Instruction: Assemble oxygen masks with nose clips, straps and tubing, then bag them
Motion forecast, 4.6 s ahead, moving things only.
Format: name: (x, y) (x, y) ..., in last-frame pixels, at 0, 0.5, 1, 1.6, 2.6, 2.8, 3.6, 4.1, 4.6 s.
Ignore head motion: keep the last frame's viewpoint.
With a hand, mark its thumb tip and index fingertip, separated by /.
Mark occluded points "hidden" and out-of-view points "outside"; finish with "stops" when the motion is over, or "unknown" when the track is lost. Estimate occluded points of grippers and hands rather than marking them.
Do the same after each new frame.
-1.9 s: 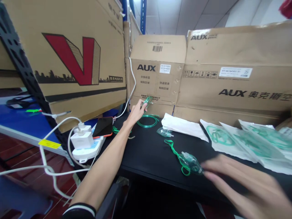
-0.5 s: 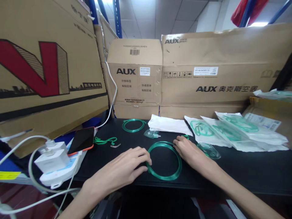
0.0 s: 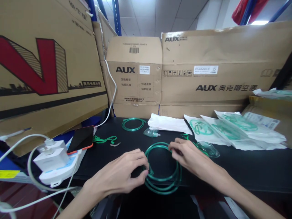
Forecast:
coiled green oxygen tubing: (163, 168) (156, 178) (158, 167) (152, 167) (159, 163) (160, 162) (159, 159) (158, 162) (153, 160)
clear oxygen mask with green strap: (208, 150) (208, 150) (208, 150) (208, 150) (208, 150) (208, 150) (224, 133) (186, 152) (180, 168)
left hand: (144, 172)/(149, 172) (152, 171)/(152, 173) (152, 174)/(149, 173) (154, 169)/(154, 171) (155, 175)/(159, 174) (155, 176)/(160, 173) (159, 173)/(161, 173) (159, 171)/(161, 172) (159, 171)/(159, 171)
right hand: (173, 151)/(169, 153) (172, 162)/(165, 164) (166, 164)/(168, 168) (166, 172)/(160, 173) (182, 165)/(174, 153) (204, 148)/(201, 137) (229, 123)/(223, 130) (182, 156)/(182, 144) (175, 174)/(170, 163)

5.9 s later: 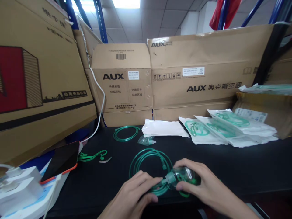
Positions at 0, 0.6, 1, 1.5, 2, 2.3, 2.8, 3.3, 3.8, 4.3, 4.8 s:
clear oxygen mask with green strap: (182, 178) (182, 182) (179, 181) (178, 183) (180, 185) (180, 184) (180, 185) (181, 183) (182, 187) (182, 188) (179, 183)
left hand: (154, 194)/(164, 183) (158, 184)/(165, 180) (157, 184)/(163, 183) (153, 184)/(162, 186) (155, 183)/(162, 189) (157, 183)/(162, 186) (158, 183)/(161, 188) (160, 183)/(163, 183) (157, 184)/(164, 188) (156, 186)/(163, 190) (158, 183)/(164, 185)
right hand: (174, 184)/(173, 174) (173, 193)/(171, 180) (171, 190)/(170, 185) (172, 191)/(169, 186) (171, 195)/(169, 186) (171, 191)/(170, 185) (172, 194)/(169, 185) (172, 190)/(170, 183) (171, 194)/(171, 189) (172, 198)/(169, 188) (173, 192)/(168, 178)

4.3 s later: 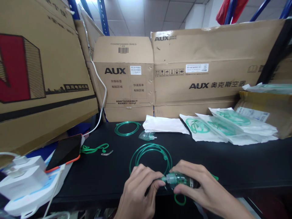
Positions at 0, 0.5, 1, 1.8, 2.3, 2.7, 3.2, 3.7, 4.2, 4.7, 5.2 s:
left hand: (157, 178)/(163, 182) (159, 175)/(164, 177) (159, 178)/(163, 183) (160, 179)/(163, 183) (160, 179)/(166, 174) (159, 177)/(163, 178) (157, 178)/(162, 182) (158, 179)/(163, 182) (158, 179)/(161, 182) (160, 180)/(160, 184) (162, 180)/(161, 185)
right hand: (172, 189)/(169, 180) (173, 184)/(168, 171) (174, 190)/(167, 175) (172, 191)/(168, 178) (171, 184)/(168, 175) (172, 186)/(172, 182) (171, 192)/(171, 181) (171, 192)/(170, 179) (174, 186)/(169, 169) (175, 190)/(168, 170) (173, 191)/(167, 172)

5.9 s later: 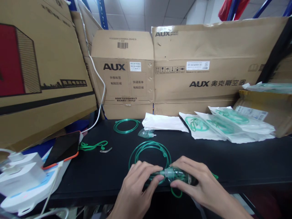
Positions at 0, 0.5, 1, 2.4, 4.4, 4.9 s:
coiled green oxygen tubing: (150, 162) (150, 163) (150, 163) (150, 163) (165, 176) (165, 177)
clear oxygen mask with green strap: (179, 175) (179, 178) (179, 178) (179, 177) (179, 148) (183, 150)
left hand: (158, 174)/(163, 173) (157, 175)/(163, 178) (157, 175)/(163, 181) (160, 175)/(161, 180) (175, 146)/(174, 141) (181, 143)/(181, 138)
right hand: (171, 184)/(170, 175) (171, 188)/(170, 178) (171, 188)/(169, 176) (171, 188)/(168, 174) (197, 176)/(193, 185) (180, 144)/(183, 144)

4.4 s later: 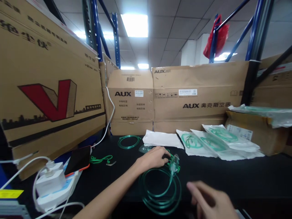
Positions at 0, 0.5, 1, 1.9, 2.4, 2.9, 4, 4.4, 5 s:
coiled green oxygen tubing: (161, 190) (160, 189) (161, 189) (162, 191) (164, 191) (164, 191) (163, 201) (170, 209) (192, 197)
clear oxygen mask with green strap: (174, 163) (176, 164) (182, 165) (182, 170) (179, 166) (179, 167) (167, 168) (170, 169) (182, 163)
left hand: (170, 161)/(170, 157) (174, 158)/(175, 154) (171, 158)/(170, 155) (170, 152)/(169, 149) (157, 145)/(157, 151) (155, 151)/(154, 150) (149, 200)/(153, 205) (154, 213)/(160, 216) (185, 207)/(189, 212)
right hand: (184, 186)/(185, 198) (172, 159)/(176, 159) (185, 158)/(187, 164) (183, 163)/(187, 167) (179, 159)/(185, 164) (179, 160)/(184, 166) (163, 195)/(152, 206) (163, 195)/(151, 208) (183, 187)/(177, 187)

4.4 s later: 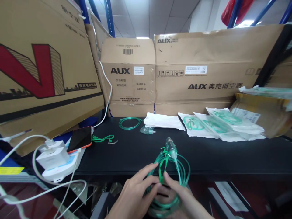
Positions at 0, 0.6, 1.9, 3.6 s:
coiled green oxygen tubing: (170, 181) (193, 172) (230, 159) (208, 180)
clear oxygen mask with green strap: (171, 148) (185, 143) (221, 124) (182, 166)
white and clear packaging pouch: (164, 121) (164, 121) (175, 152) (179, 141)
left hand: (154, 184)/(160, 186) (186, 181)/(189, 184) (148, 157)/(158, 158) (177, 148)/(178, 149)
right hand: (164, 170)/(152, 180) (183, 164)/(177, 163) (213, 150)/(205, 153) (190, 182)/(187, 199)

